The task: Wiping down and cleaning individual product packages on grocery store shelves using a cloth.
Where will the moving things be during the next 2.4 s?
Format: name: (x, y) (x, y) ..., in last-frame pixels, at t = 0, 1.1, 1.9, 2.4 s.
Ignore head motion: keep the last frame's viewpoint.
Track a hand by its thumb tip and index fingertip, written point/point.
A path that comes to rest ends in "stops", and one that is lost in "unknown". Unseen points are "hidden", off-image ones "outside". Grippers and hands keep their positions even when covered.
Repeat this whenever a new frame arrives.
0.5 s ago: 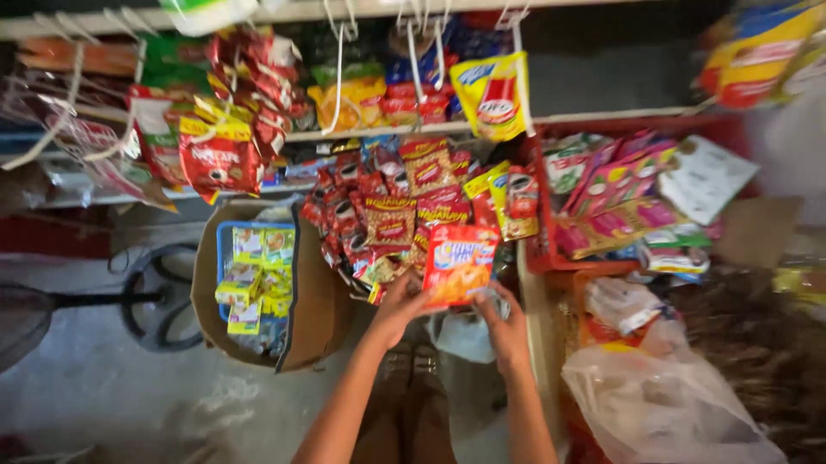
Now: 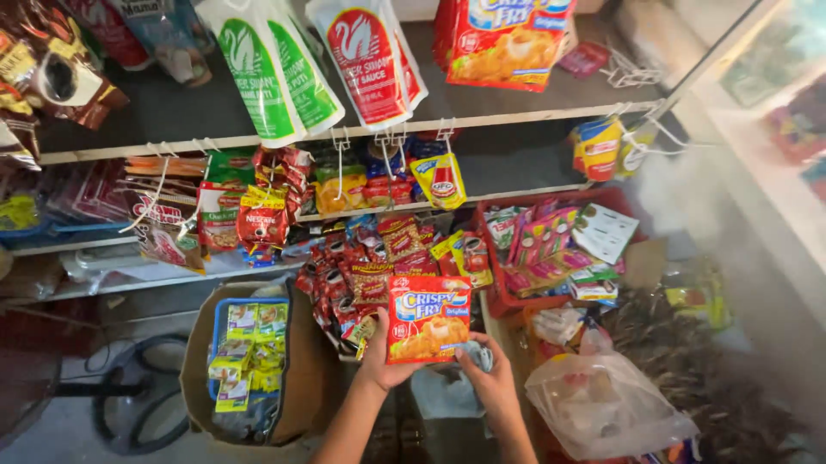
red Crispy Fry packet: (429, 320) (431, 303) (448, 288) (446, 294)
light blue cloth: (472, 357) (451, 322) (423, 351) (414, 356)
left hand: (377, 310)/(430, 304) (391, 290)/(437, 288) (400, 284)/(431, 296) (398, 282)/(429, 288)
right hand: (457, 350)/(464, 336) (446, 339)/(453, 303) (437, 369)/(432, 323) (422, 378)/(419, 332)

